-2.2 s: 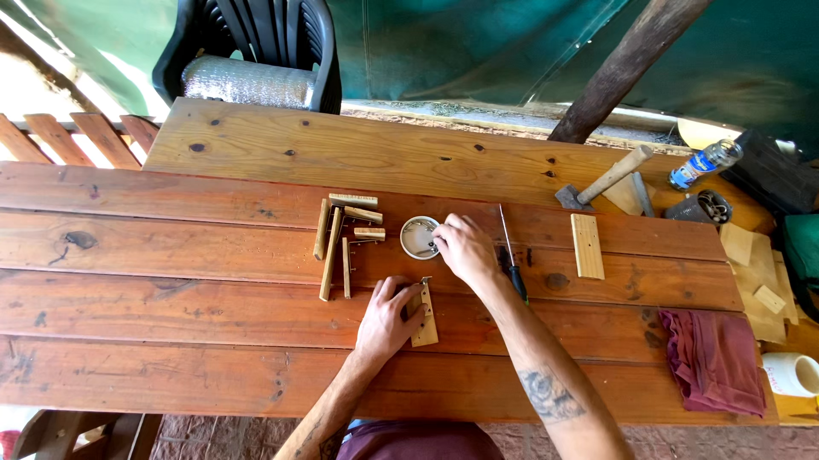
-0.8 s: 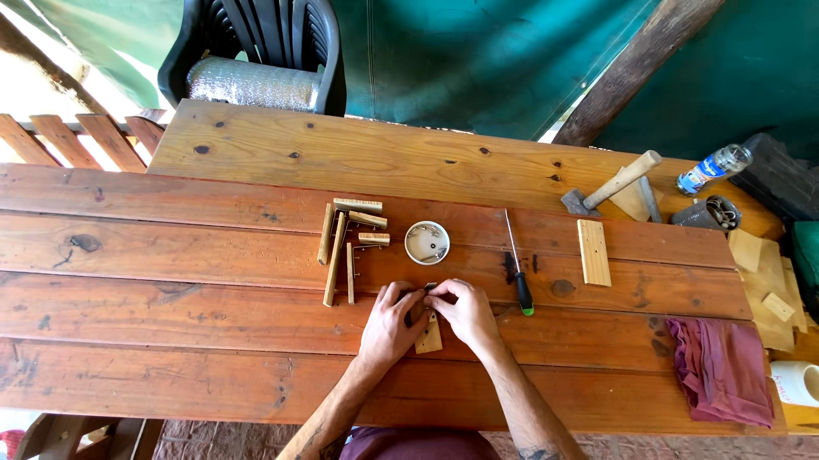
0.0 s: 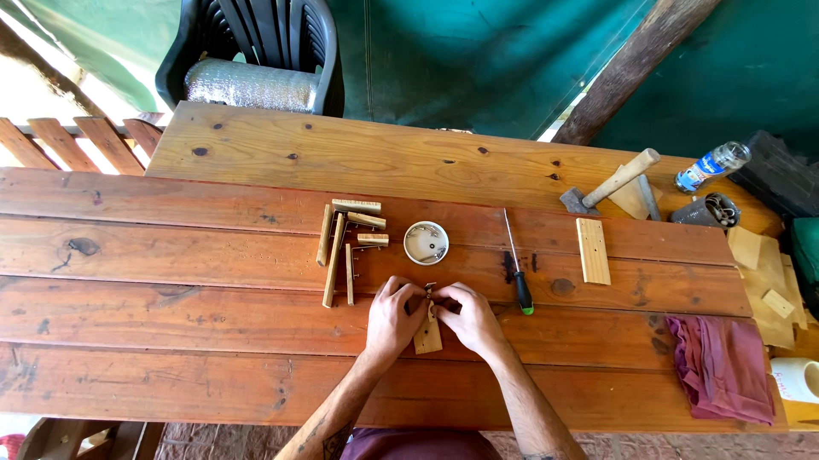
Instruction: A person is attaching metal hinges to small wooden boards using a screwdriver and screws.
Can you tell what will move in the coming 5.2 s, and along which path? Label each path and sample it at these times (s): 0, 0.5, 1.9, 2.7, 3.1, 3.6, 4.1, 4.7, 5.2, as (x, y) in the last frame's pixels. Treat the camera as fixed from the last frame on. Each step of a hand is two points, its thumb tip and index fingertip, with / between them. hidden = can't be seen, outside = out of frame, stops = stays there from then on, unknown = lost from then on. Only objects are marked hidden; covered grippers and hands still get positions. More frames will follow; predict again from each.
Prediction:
screwdriver with green and black handle: (517, 266) (517, 266) (455, 285) (433, 281) (435, 281) (434, 280) (430, 279) (432, 274) (441, 276)
right hand: (432, 308)/(432, 298) (473, 284)/(472, 277) (471, 292)/(483, 262) (445, 282)/(440, 260) (442, 282)/(443, 257) (441, 280)/(435, 259) (434, 284)/(431, 262) (431, 280)/(430, 255) (450, 281)/(442, 267)

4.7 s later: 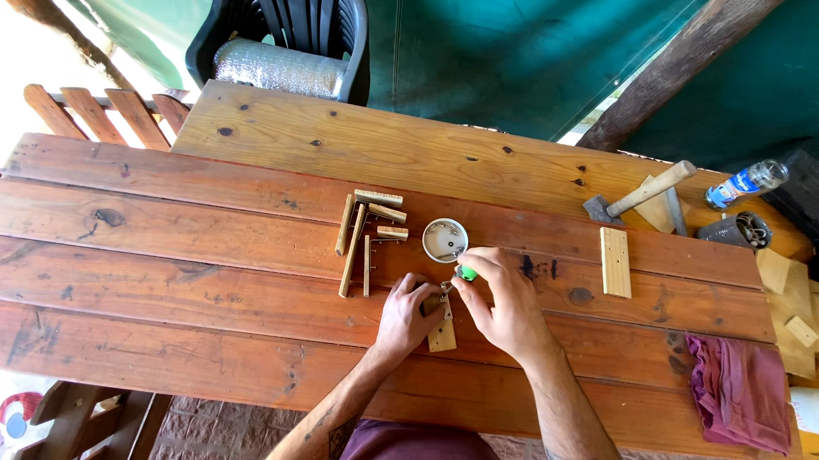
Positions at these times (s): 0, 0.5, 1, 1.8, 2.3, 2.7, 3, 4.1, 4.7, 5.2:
screwdriver with green and black handle: (459, 273) (465, 265) (457, 252) (469, 265) (445, 264) (444, 261) (447, 267) (552, 257) (571, 278) (591, 302)
small wooden board with holes: (440, 322) (441, 323) (443, 322) (445, 321) (445, 319) (444, 320) (441, 315) (456, 313) (456, 323) (453, 323)
left hand: (441, 308)/(440, 293) (442, 311)/(442, 292) (445, 311)/(445, 291) (447, 311)/(446, 291) (448, 308)/(444, 292) (441, 306)/(445, 292) (440, 299)/(442, 284) (454, 301)/(449, 284) (455, 308)/(457, 295) (456, 309)/(454, 294)
right hand: (456, 279)/(457, 254) (474, 281)/(467, 266) (454, 290)/(462, 277) (491, 273)/(484, 274) (488, 294)/(497, 304) (488, 298)/(494, 312) (500, 294)/(494, 310) (537, 280)/(542, 272) (461, 232)/(462, 233) (482, 243)/(479, 243)

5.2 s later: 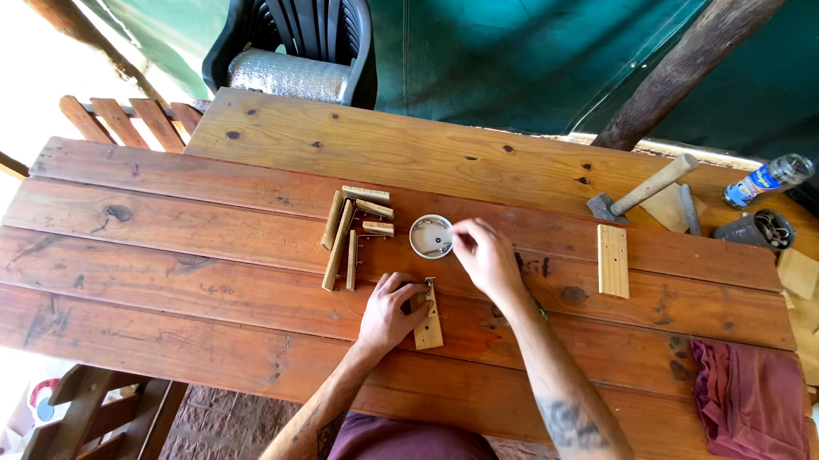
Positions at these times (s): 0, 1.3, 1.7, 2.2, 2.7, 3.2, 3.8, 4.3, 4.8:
screwdriver with green and black handle: (529, 294) (529, 294) (529, 294) (531, 280) (447, 295) (424, 300) (407, 300) (422, 289) (403, 275)
small metal screw: (448, 231) (436, 302) (436, 297) (435, 297) (434, 297) hidden hidden hidden hidden
left hand: (429, 303)/(428, 289) (429, 337)/(428, 303) (434, 305)/(434, 296) stops
right hand: (453, 238)/(451, 237) (441, 302)/(440, 305) (447, 303)/(439, 302) (544, 296)/(551, 278) (501, 292)/(502, 256) (458, 309)/(456, 281) (440, 305)/(441, 280) (446, 290)/(452, 271) (440, 286)/(438, 272)

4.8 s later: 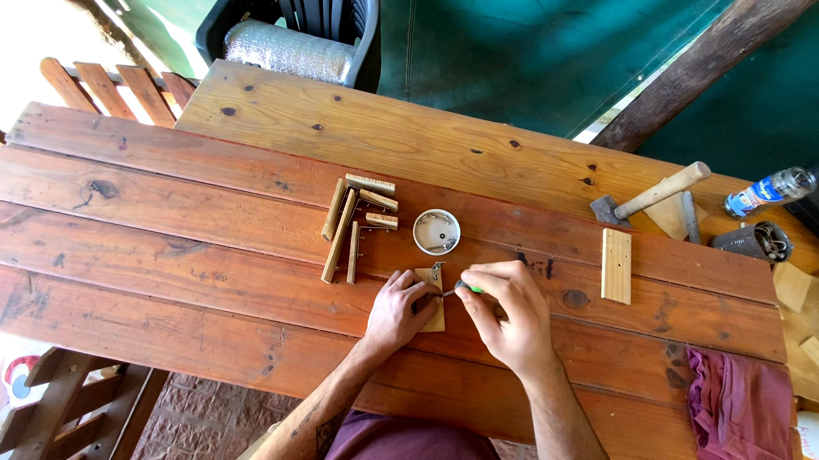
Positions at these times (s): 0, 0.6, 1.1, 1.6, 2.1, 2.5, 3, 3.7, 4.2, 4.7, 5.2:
right hand: (460, 287)/(460, 273) (483, 295)/(495, 292) (493, 299)/(499, 296) (487, 299)/(489, 280) (457, 297)/(468, 285) (470, 298)/(461, 280) (479, 302)/(488, 278) (475, 295)/(480, 281) (460, 299)/(478, 294) (473, 291)/(495, 271) (487, 297)/(483, 282)

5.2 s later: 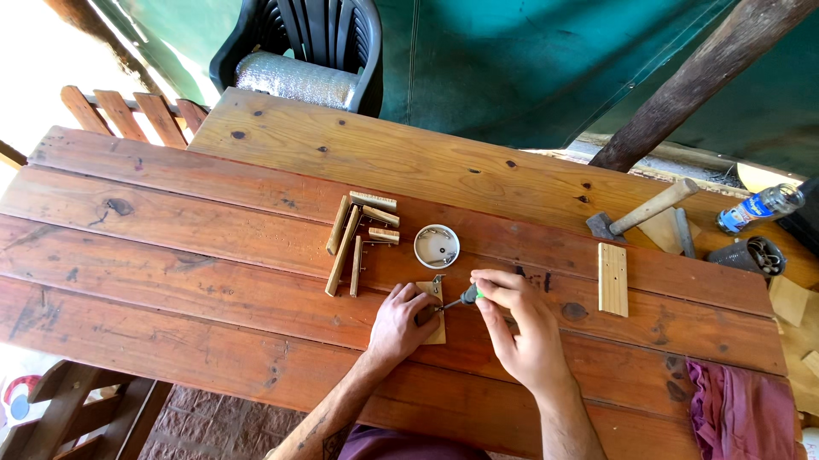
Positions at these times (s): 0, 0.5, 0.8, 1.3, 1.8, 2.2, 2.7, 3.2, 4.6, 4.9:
right hand: (484, 302)/(479, 287) (482, 295)/(503, 286) (482, 305)/(471, 290) (490, 304)/(485, 287) (497, 310)/(497, 301) (485, 312)/(485, 309) (487, 304)/(484, 292) (474, 306)/(472, 284) (478, 303)/(484, 286) (467, 313)/(476, 298)

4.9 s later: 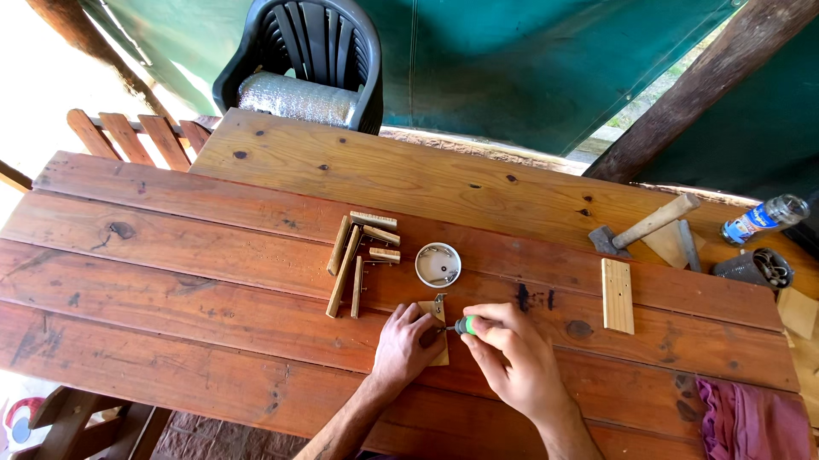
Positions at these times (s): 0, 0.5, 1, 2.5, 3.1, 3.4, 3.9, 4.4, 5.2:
screwdriver with green and black handle: (459, 326) (463, 322) (477, 318) (464, 323) (463, 328) (465, 325) (472, 322) (466, 325) (547, 325)
right hand: (468, 340)/(476, 325) (478, 332)/(483, 318) (482, 322)/(500, 310) (478, 335)/(478, 307) (468, 339)/(482, 324) (474, 328)/(477, 311) (477, 321)/(493, 314) (464, 325)/(486, 317) (569, 331)/(591, 320)

